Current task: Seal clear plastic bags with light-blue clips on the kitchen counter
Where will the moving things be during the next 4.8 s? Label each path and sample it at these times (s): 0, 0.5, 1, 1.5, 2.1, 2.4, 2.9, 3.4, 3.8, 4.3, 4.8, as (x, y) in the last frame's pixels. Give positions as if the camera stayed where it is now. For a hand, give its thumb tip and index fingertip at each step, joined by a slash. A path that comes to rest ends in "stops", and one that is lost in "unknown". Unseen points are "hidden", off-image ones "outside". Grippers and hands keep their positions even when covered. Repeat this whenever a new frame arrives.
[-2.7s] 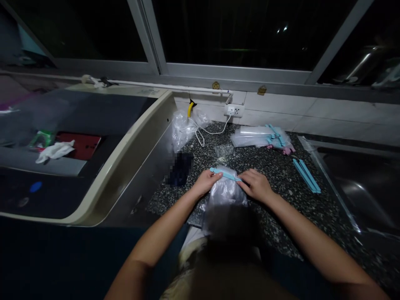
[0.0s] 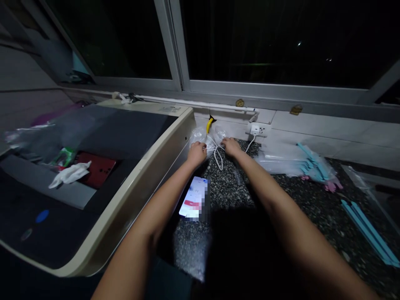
crinkled clear plastic bag: (217, 137) (222, 139) (257, 178) (265, 260) (259, 262) (269, 279) (265, 275) (264, 270) (259, 247) (250, 233) (242, 228)
left hand: (205, 148)/(206, 146) (216, 148)/(216, 139) (239, 168)/(241, 160) (232, 235)/(240, 232) (240, 282)/(254, 276) (235, 291)/(248, 282) (237, 299)/(254, 296) (242, 268)/(241, 275) (240, 243)/(235, 239) (226, 237)/(224, 222) (226, 251)/(227, 233)
right hand: (225, 145)/(220, 144) (230, 140)/(228, 140) (278, 205)/(270, 204) unknown

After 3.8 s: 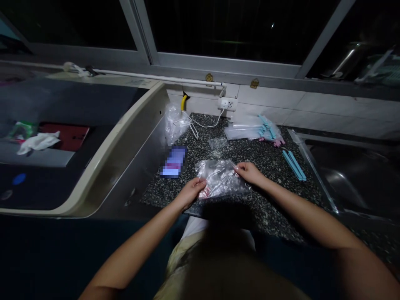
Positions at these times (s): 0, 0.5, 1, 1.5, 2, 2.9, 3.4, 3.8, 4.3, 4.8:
crinkled clear plastic bag: (220, 178) (216, 174) (209, 170) (215, 172) (229, 182) (234, 178) (231, 175) (242, 174) (238, 175) (237, 183)
left hand: (209, 182)/(207, 184) (201, 185)/(199, 177) (200, 193)/(201, 182) (217, 201)/(217, 191) (211, 191)/(215, 192) (220, 177)/(218, 172) (217, 177)/(217, 164) (235, 174)/(235, 179) (229, 179)/(226, 189) (236, 172)/(234, 171)
right hand: (233, 168)/(238, 175) (236, 162)/(234, 158) (229, 181)/(226, 182) (227, 187)/(224, 187) (248, 193)/(243, 194) (251, 186)/(254, 190) (248, 186)/(247, 187) (249, 171)/(247, 167) (244, 157)/(243, 160) (241, 162)/(241, 166)

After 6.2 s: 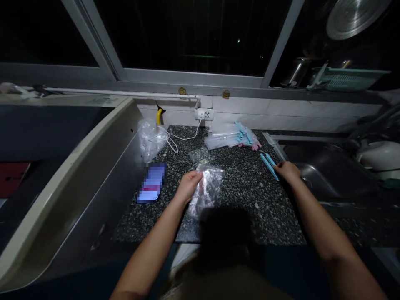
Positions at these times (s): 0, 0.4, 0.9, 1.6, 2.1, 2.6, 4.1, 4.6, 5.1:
crinkled clear plastic bag: (207, 188) (207, 192) (206, 195) (207, 194) (205, 195) (183, 185) (205, 197) stops
light-blue sealing clip: (272, 163) (253, 150) (202, 175) (206, 177) stops
left hand: (205, 173)/(200, 180) (207, 174)/(204, 180) (209, 178)/(208, 177) (207, 174)/(205, 179) (209, 179)/(207, 180) (183, 172)/(183, 174) (192, 168)/(194, 181) (193, 169)/(198, 178) (192, 168)/(198, 177)
right hand: (272, 166)/(276, 168) (259, 159)/(260, 158) (216, 178)/(214, 175) (220, 181)/(220, 176) (220, 181)/(219, 178) stops

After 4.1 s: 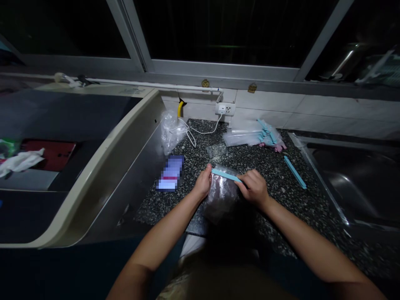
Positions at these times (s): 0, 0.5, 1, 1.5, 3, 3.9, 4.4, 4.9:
crinkled clear plastic bag: (222, 194) (222, 195) (222, 193) (221, 192) (216, 186) (221, 183) stops
light-blue sealing clip: (227, 176) (227, 176) (227, 175) (233, 170) (241, 171) (243, 172) (238, 175) (223, 170)
left hand: (211, 163)/(211, 177) (212, 165)/(216, 175) (211, 163)/(215, 173) (215, 165)/(215, 176) (208, 160)/(208, 171) (219, 169)/(217, 173) stops
right hand: (236, 181)/(236, 180) (237, 181)/(237, 180) (237, 180)/(235, 178) (241, 176)/(240, 174) (244, 173)/(242, 171) (241, 172)/(241, 171) (240, 178)/(240, 175) (242, 177)/(237, 171)

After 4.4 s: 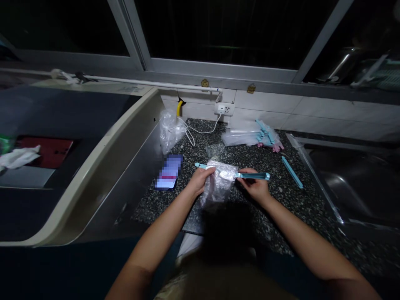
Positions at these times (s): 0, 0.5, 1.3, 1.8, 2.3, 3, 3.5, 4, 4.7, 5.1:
crinkled clear plastic bag: (218, 182) (218, 183) (219, 186) (214, 191) (214, 191) (229, 171) (232, 160) (243, 131) stops
light-blue sealing clip: (236, 174) (222, 169) (218, 171) (220, 173) (219, 174) (233, 159) (240, 146) (264, 123) (258, 130) (258, 130)
left hand: (218, 169)/(215, 173) (219, 170)/(218, 173) (219, 171)/(219, 171) (221, 172)/(219, 177) (217, 169)/(211, 180) (227, 182)/(223, 184) (224, 166)/(219, 169) (219, 146)/(220, 148) (214, 160)/(215, 161) (209, 172)/(209, 170)
right hand: (238, 178)/(238, 174) (241, 176)/(235, 171) (235, 177)/(230, 172) (231, 183)/(232, 185) (230, 183)/(229, 184) (243, 171)/(241, 171) (246, 157)/(246, 158) (263, 127)/(265, 130) (250, 142)/(248, 141) (224, 155)/(223, 152)

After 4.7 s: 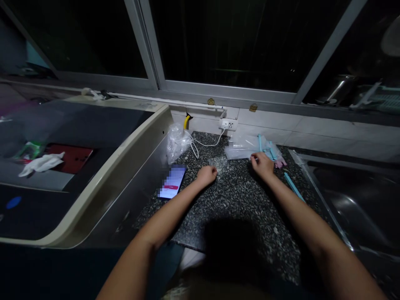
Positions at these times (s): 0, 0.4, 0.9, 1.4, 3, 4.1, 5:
small clear plastic bag: (218, 165) (218, 165) (215, 168) (221, 190) (200, 187) (222, 202) (223, 197)
light-blue sealing clip: (294, 187) (294, 187) (294, 187) (294, 187) (293, 186) (232, 193) (247, 183)
left hand: (216, 172)/(217, 174) (211, 184)/(211, 182) (206, 192)/(207, 189) (221, 177)/(220, 182) (196, 181)/(198, 182) (220, 181)/(219, 190) (223, 187)/(224, 186)
right hand: (252, 157)/(251, 156) (227, 168)/(225, 165) (223, 168)/(223, 168) (232, 193)/(226, 192) (295, 193)/(301, 196) (245, 200)/(241, 197) (260, 190)/(258, 187)

